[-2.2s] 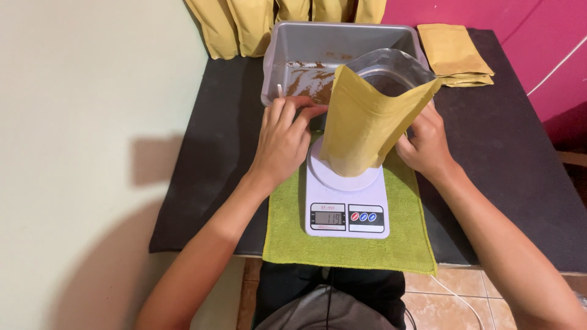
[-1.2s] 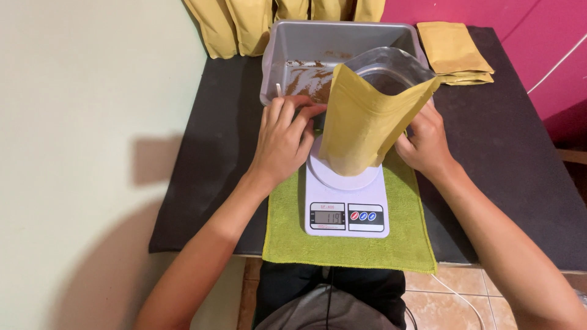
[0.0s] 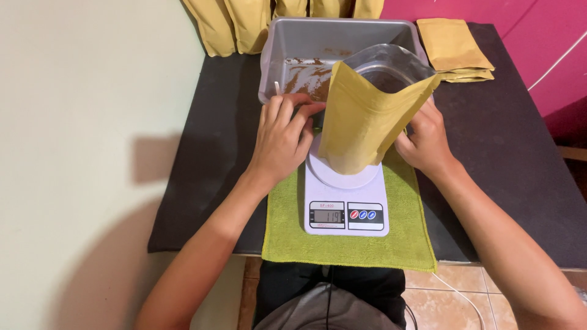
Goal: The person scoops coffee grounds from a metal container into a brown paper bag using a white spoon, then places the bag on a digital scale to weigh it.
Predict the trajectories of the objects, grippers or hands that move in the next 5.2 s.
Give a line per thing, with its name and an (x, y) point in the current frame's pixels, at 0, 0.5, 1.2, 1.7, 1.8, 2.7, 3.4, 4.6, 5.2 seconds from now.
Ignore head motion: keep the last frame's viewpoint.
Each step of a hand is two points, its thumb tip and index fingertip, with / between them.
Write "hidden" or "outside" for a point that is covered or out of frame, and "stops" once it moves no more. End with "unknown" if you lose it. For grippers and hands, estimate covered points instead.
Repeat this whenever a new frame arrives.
open brown paper pouch: (370, 108) (370, 108) (370, 108) (325, 106) (303, 121) (272, 115) (276, 134) (279, 131) (281, 129)
white plastic spoon: (277, 89) (277, 89) (277, 89) hidden hidden hidden (325, 100) (335, 52) (357, 34)
left hand: (308, 119)/(322, 106) (307, 119)/(322, 106) (339, 163)/(303, 103) (334, 157)/(279, 85) (316, 163)/(257, 91) (277, 140)/(228, 73) (283, 134)/(253, 75) (284, 129)/(265, 103) (280, 125)/(262, 101)
right hand: (393, 117)/(392, 117) (392, 116)/(392, 117) (385, 160)/(398, 141) (333, 151)/(339, 156) (321, 166)/(307, 152) (312, 86)/(312, 88) (331, 93)/(322, 90) (357, 52)/(341, 36) (386, 25)/(381, 21)

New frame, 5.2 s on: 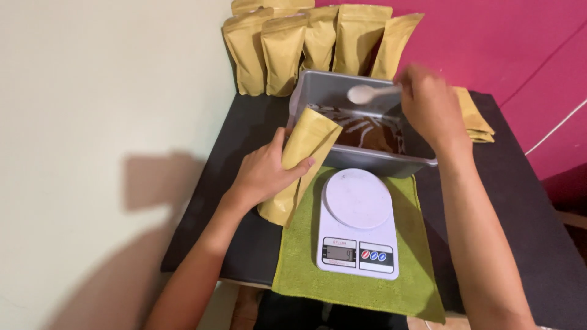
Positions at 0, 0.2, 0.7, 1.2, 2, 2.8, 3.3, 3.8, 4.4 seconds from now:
white plastic spoon: (378, 92) (376, 115) (372, 130) (348, 131) (373, 102) (356, 107) (354, 102) (351, 104) (361, 100)
right hand: (404, 87)/(399, 84) (396, 114)/(390, 110) (387, 125)/(378, 122) (355, 128)/(343, 124) (411, 81)/(393, 85) (377, 93)/(364, 94) (385, 85)/(371, 89) (380, 89)/(366, 91) (402, 83)/(383, 80)

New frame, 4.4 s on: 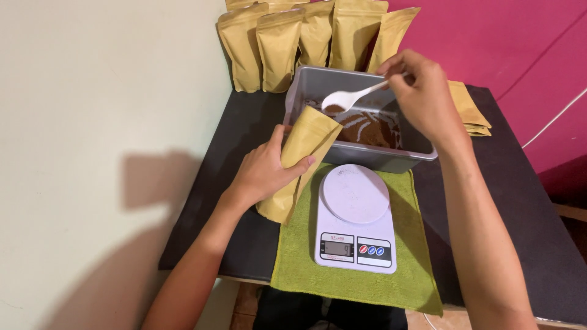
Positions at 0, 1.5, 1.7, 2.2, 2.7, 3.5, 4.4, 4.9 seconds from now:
open brown paper pouch: (299, 164) (332, 134) (368, 133) (380, 153) stops
white plastic spoon: (358, 94) hidden (294, 127) stops
left hand: (314, 159)/(293, 139) (347, 150)/(301, 104) (383, 152)/(333, 105) (374, 164)/(340, 127) (281, 126)/(273, 105) (283, 120)/(284, 119) (289, 120)/(288, 125) (294, 121)/(292, 123)
right hand: (398, 77)/(379, 74) (327, 220)/(342, 147) (360, 189)/(365, 142) (384, 185)/(388, 141) (391, 189)/(391, 182) (421, 177)/(405, 181) (414, 173)/(400, 184) (407, 181)/(396, 186)

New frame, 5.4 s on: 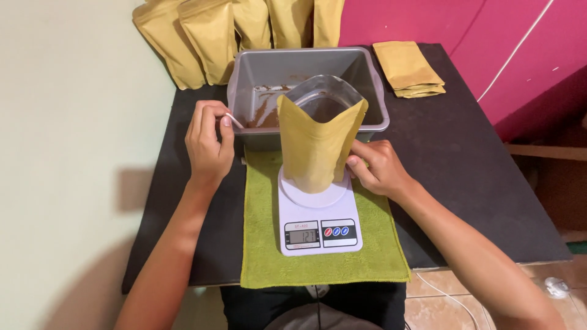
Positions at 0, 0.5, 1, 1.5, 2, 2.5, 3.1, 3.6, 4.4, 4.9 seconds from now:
left hand: (225, 116)/(228, 119) (224, 116)/(228, 121) (216, 120)/(226, 120) (217, 119)/(226, 120) (215, 118)/(216, 110) (221, 120)/(223, 117) (294, 161)/(286, 154) (285, 156)/(279, 157) (288, 157)/(278, 164) (277, 160)/(263, 156)
right hand: (351, 155)/(345, 159) (352, 155)/(345, 161) (351, 155)/(344, 163) (350, 157)/(349, 167) (350, 157)/(351, 168) (349, 157)/(351, 168) (354, 161)/(347, 139) (351, 161)/(345, 162) (351, 157)/(350, 158) (359, 155)/(357, 153)

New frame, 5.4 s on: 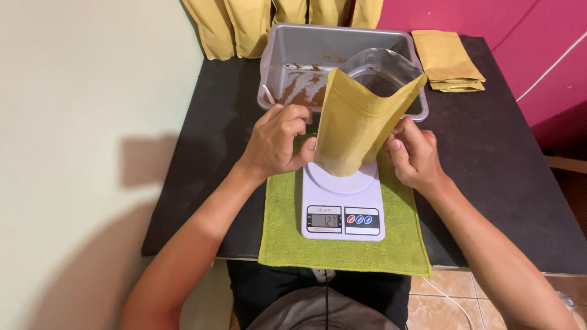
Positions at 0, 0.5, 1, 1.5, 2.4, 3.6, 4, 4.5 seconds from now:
open brown paper pouch: (363, 115) (363, 115) (363, 115) (363, 115) (363, 115) (215, 62) (253, 76) (265, 85)
white plastic spoon: (269, 95) (269, 95) (269, 95) (269, 95) (269, 95) hidden (334, 58) (314, 97)
left hand: (315, 140)/(302, 134) (313, 138)/(307, 129) (314, 140)/(308, 130) (315, 139)/(309, 128) (332, 150)/(320, 103) (235, 77)/(168, 35) (263, 94)/(216, 52) (273, 102)/(233, 71)
right hand: (395, 142)/(388, 142) (405, 139)/(391, 135) (396, 139)/(387, 142) (393, 139)/(387, 147) (380, 151)/(385, 136) (272, 99)/(266, 83) (348, 54)/(341, 49) (329, 90)/(318, 95)

